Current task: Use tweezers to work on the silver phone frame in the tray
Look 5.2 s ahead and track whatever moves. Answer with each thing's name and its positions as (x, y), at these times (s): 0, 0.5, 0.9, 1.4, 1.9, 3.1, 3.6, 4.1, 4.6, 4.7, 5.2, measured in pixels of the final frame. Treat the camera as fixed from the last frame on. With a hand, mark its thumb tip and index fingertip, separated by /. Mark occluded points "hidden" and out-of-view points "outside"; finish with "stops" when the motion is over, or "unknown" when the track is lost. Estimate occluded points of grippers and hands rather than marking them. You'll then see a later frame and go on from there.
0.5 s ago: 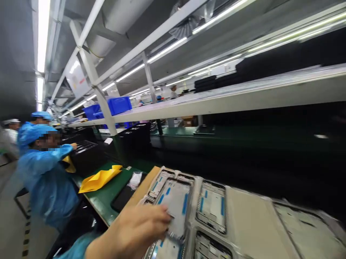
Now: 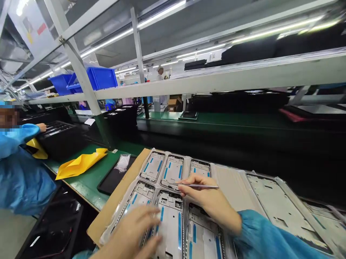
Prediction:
metal tweezers: (196, 186) (194, 195) (195, 202) (196, 207) (198, 211) (199, 208) (201, 211) (199, 208) stops
left hand: (158, 224)/(161, 210) (160, 216)/(164, 192) (160, 216)/(167, 196) (160, 215)/(171, 199) (157, 218)/(171, 199) (159, 218)/(172, 199) stops
right hand: (177, 184)/(184, 189) (175, 192)/(183, 201) (179, 196)/(184, 206) (183, 200)/(188, 210) (185, 201)/(190, 212) (188, 201)/(190, 209) stops

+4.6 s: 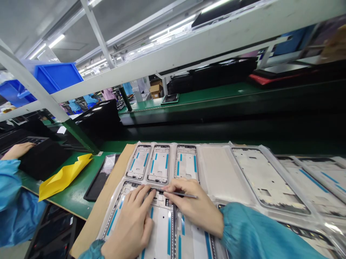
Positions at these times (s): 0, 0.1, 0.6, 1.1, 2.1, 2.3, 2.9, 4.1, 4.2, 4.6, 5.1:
metal tweezers: (178, 194) (179, 194) (179, 196) (179, 196) (179, 202) (179, 199) (182, 196) (181, 205) (179, 206) (179, 202) (180, 197)
right hand: (166, 191)/(169, 199) (166, 192)/(169, 199) (167, 193)/(168, 200) (167, 192)/(169, 199) (167, 196)/(170, 206) (167, 195)/(168, 203) (169, 193)/(172, 201) (169, 199)/(169, 210) (169, 199)/(170, 210) (169, 197)/(171, 206) (167, 193)/(173, 203)

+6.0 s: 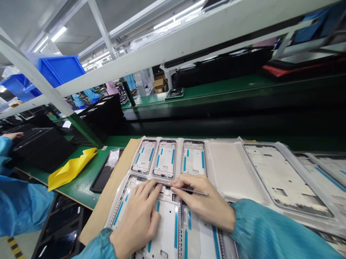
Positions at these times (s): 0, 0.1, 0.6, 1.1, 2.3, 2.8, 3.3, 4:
metal tweezers: (186, 190) (186, 190) (186, 191) (187, 195) (187, 189) hidden hidden (190, 201)
left hand: (152, 207)/(162, 185) (152, 207)/(162, 185) (152, 209)/(163, 186) (153, 208)/(163, 185) (164, 207)/(163, 185) unknown
right hand: (174, 187)/(179, 198) (173, 187)/(178, 198) (173, 188)/(177, 196) (173, 189)/(178, 199) (174, 187)/(172, 188) unknown

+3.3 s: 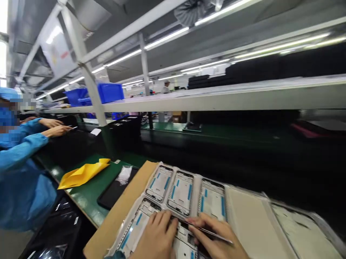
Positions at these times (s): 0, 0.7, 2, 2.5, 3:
metal tweezers: hidden (209, 245) (209, 236) (210, 234) (214, 238)
left hand: (175, 246)/(178, 221) (165, 249)/(177, 221) (166, 244)/(179, 220) (164, 241)/(177, 220) (165, 242)/(179, 218)

